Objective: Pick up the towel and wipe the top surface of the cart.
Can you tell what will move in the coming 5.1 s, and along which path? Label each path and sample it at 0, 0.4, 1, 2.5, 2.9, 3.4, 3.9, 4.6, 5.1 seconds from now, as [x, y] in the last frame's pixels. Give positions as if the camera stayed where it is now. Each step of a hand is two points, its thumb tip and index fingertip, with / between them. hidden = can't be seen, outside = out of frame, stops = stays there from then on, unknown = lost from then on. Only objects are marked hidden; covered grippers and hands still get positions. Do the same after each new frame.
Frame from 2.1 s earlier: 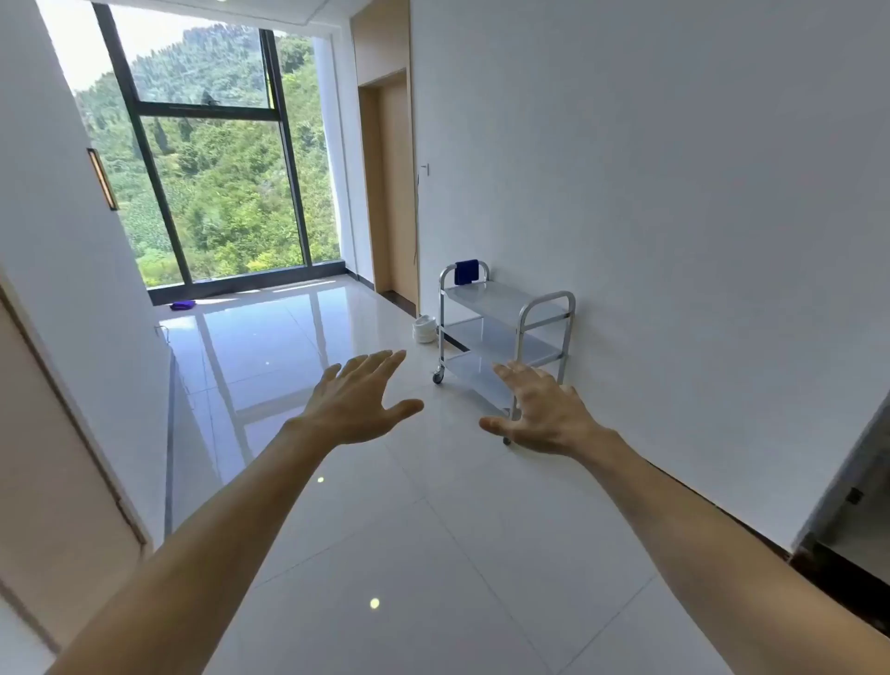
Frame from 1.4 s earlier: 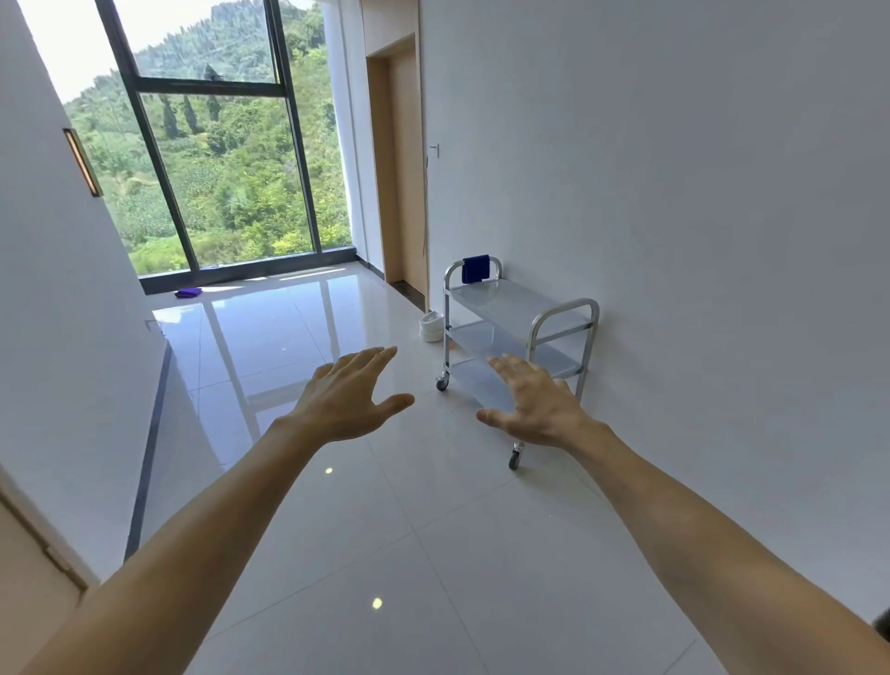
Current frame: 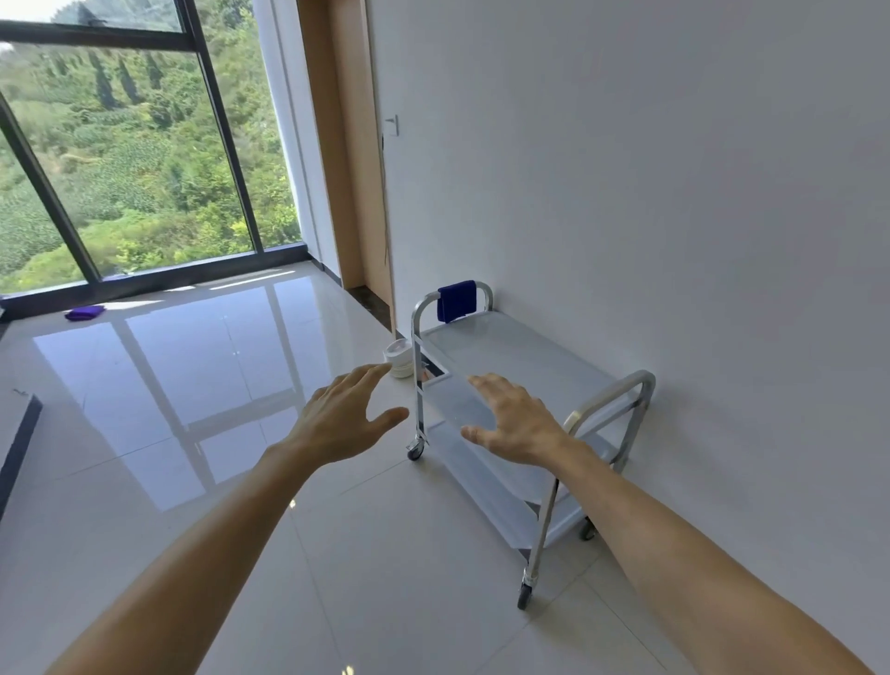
blue towel: [456, 301] [456, 301] [456, 301] [456, 301] [458, 300] [455, 303] [437, 283] [446, 312] [455, 311]
left hand: [408, 408]/[388, 359] [394, 346]/[380, 315] [382, 289]/[378, 274] [446, 285]/[448, 285] [444, 290]/[445, 287] [438, 286]/[440, 286] [425, 253]/[430, 254] [440, 291]/[446, 283] [447, 298]/[458, 284]
right hand: [463, 426]/[472, 372] [442, 361]/[446, 324] [421, 305]/[430, 286] [467, 283]/[476, 280] [466, 277]/[460, 269] [470, 283]/[464, 280] [446, 260]/[448, 262] [458, 294]/[460, 297] [449, 341]/[460, 330]

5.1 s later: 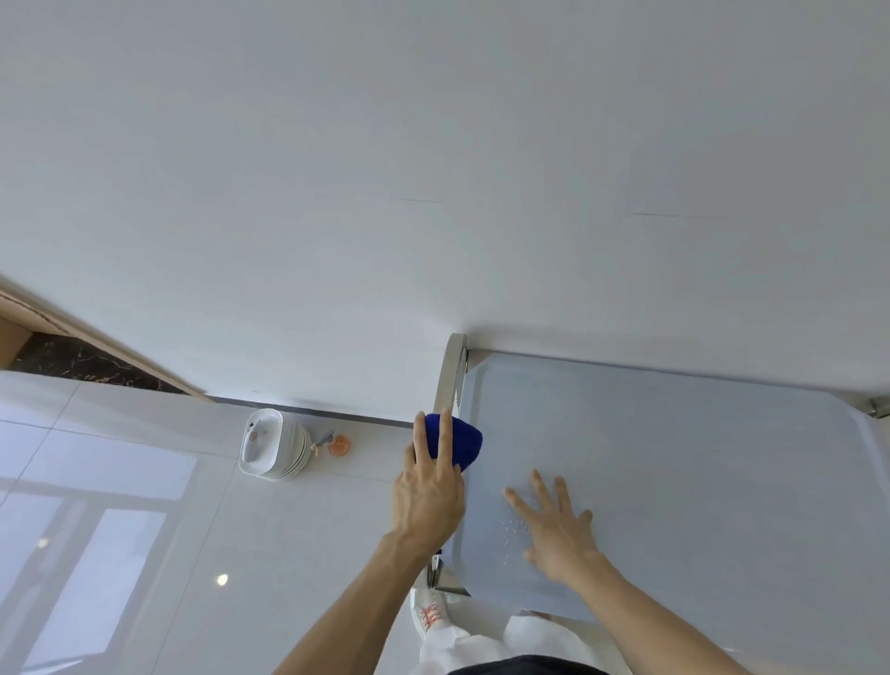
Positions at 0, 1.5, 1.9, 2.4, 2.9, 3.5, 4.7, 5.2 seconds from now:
blue towel: [451, 447] [451, 426] [430, 544] [429, 588] [412, 592] [483, 655] [514, 545] [509, 468]
left hand: [454, 471]/[443, 414] [455, 450]/[462, 412] [451, 586]/[445, 532] [393, 579]/[421, 517] [385, 554]/[414, 538] [439, 630]/[440, 632] [545, 553]/[529, 510] [536, 472]/[530, 436]
right hand: [532, 550]/[510, 488] [528, 551]/[507, 487] [531, 546]/[508, 487] [452, 553]/[443, 534] [428, 583]/[435, 566] [516, 650]/[526, 630] [604, 550]/[610, 508] [607, 545]/[614, 503]

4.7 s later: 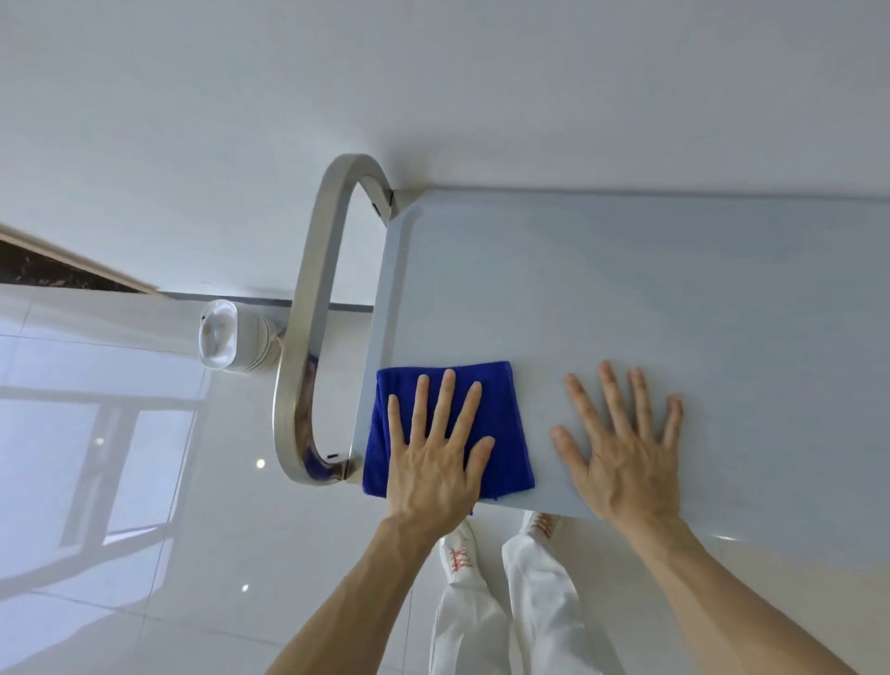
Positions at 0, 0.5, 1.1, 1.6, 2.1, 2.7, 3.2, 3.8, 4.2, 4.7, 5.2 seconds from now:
blue towel: [445, 429] [445, 338] [453, 303] [471, 356] [538, 244] [510, 287] [497, 450] [564, 265] [644, 248] [640, 245] [632, 251]
left hand: [483, 436]/[468, 387] [479, 340]/[474, 296] [487, 304]/[479, 261] [506, 359]/[495, 312] [577, 244]/[564, 201] [544, 291]/[536, 249] [535, 465]/[531, 405] [606, 263]/[591, 219] [665, 245]/[657, 198] [537, 287]/[531, 247] [531, 291]/[525, 251]
right hand: [560, 430]/[576, 380] [567, 424]/[581, 374] [568, 423]/[582, 376] [565, 423]/[580, 376] [565, 423]/[580, 375] [591, 414]/[587, 372] [608, 418]/[604, 375] [605, 418]/[602, 376] [606, 416]/[603, 374] [606, 413]/[602, 376] [596, 226]/[606, 200]

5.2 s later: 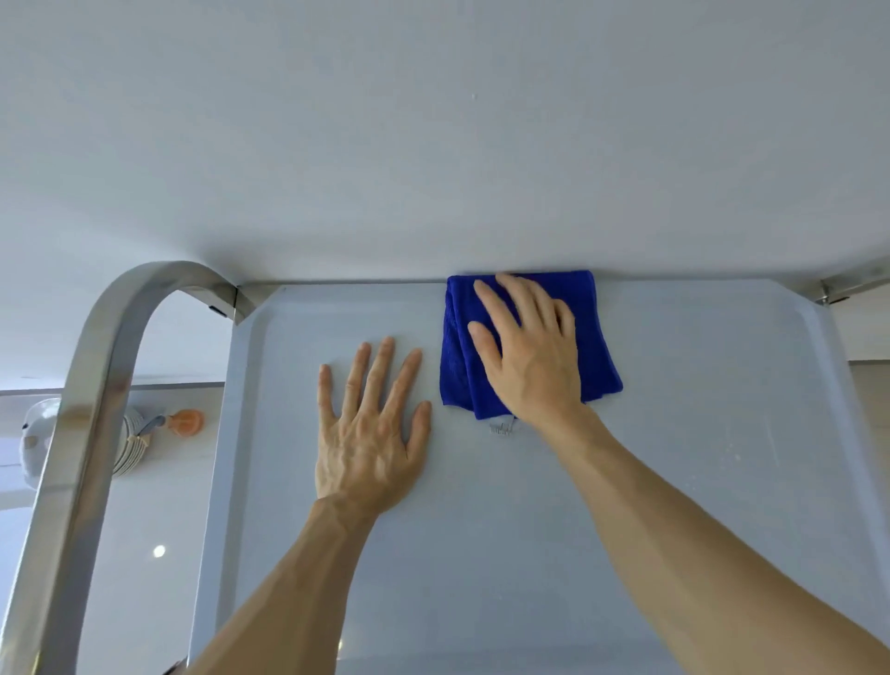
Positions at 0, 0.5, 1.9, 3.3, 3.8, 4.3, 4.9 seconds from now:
blue towel: [526, 341] [628, 360] [541, 569] [755, 588] [755, 590] [717, 411] [712, 370]
left hand: [418, 403]/[408, 352] [419, 401]/[409, 352] [425, 401]/[414, 352] [434, 402]/[423, 354] [588, 473]/[578, 421] stops
right hand: [483, 321]/[491, 287] [563, 341]/[609, 301] [458, 567]/[499, 496] [692, 585]/[701, 521] [691, 587]/[704, 519] [654, 406]/[674, 355] [653, 362]/[673, 315]

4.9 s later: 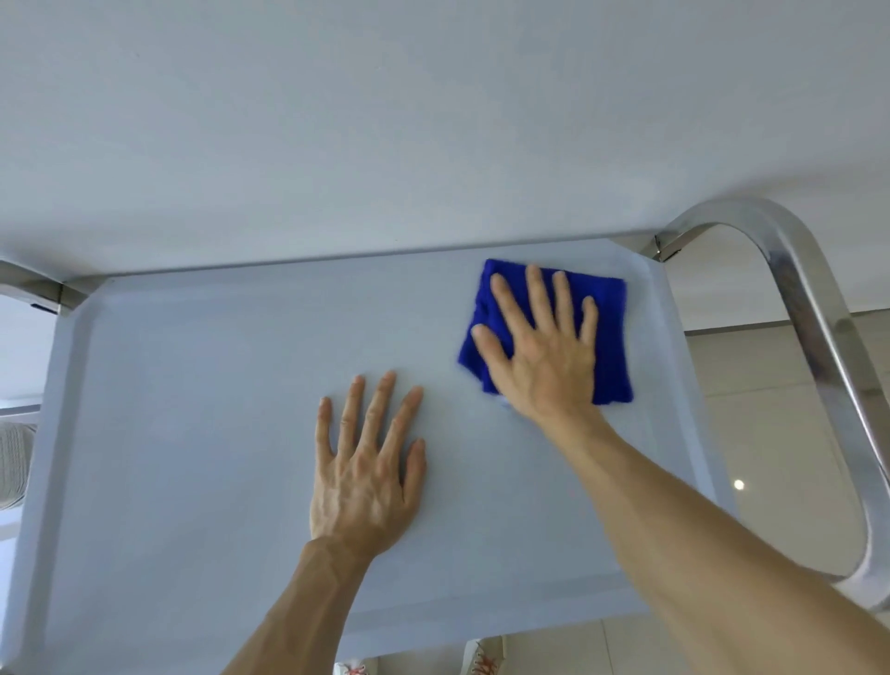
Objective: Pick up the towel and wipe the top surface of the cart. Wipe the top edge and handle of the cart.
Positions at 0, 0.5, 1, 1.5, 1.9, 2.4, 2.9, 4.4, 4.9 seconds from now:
blue towel: [549, 333] [570, 305] [584, 286] [676, 479] [655, 399] [633, 580] [564, 584] [837, 338] [869, 533]
left hand: [410, 441]/[407, 390] [411, 442]/[409, 390] [413, 441]/[410, 388] [412, 443]/[407, 391] [412, 442]/[407, 391] [415, 443]/[407, 391] [413, 441]/[408, 390] [618, 511]/[643, 434] [601, 518]/[637, 440]
right hand: [484, 329]/[505, 282] [512, 288]/[542, 248] [526, 293]/[535, 247] [618, 464]/[645, 412] [596, 391]/[621, 343] [544, 596]/[574, 520] [502, 617]/[505, 564] [809, 361]/[812, 310] [814, 560]/[836, 500]

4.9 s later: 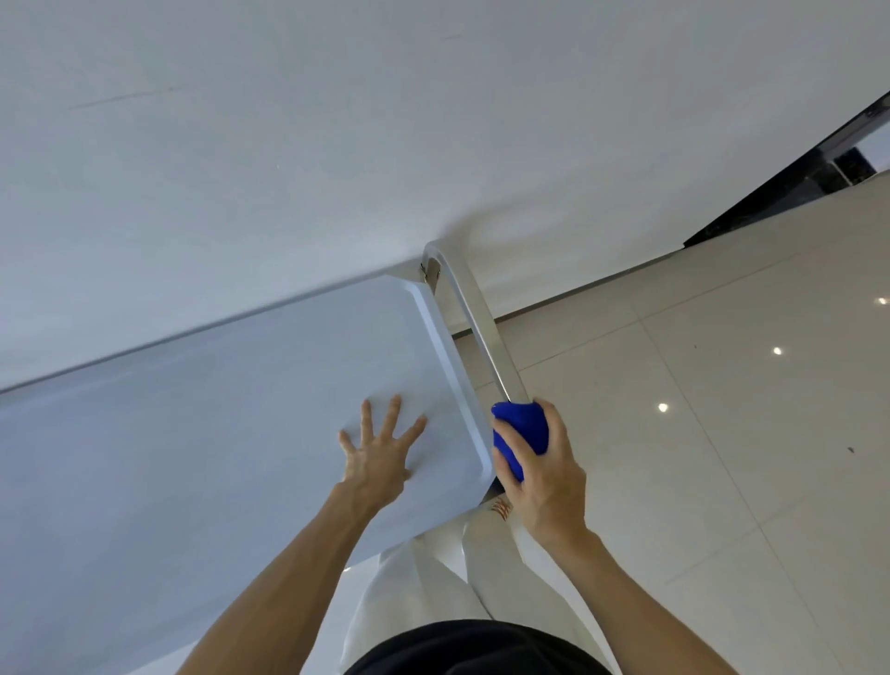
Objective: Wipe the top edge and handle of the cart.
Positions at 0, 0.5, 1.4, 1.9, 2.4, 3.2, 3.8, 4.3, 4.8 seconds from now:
blue towel: [520, 434] [495, 375] [479, 343] [442, 270] [458, 302] [520, 433] [518, 487] [513, 510] [513, 495]
left hand: [403, 472]/[420, 413] [406, 481]/[421, 412] [404, 482]/[420, 413] [392, 477]/[418, 412] [397, 475]/[418, 411] [397, 504]/[407, 463] [419, 515]/[406, 482] [428, 540]/[416, 505] [430, 531]/[422, 502]
right hand: [499, 459]/[499, 421] [481, 393]/[481, 360] [470, 356]/[465, 330] [431, 266]/[423, 260] [442, 320]/[435, 290] [503, 448]/[496, 421] [500, 479]/[510, 472] [508, 510]/[557, 507] [508, 503]/[549, 479]

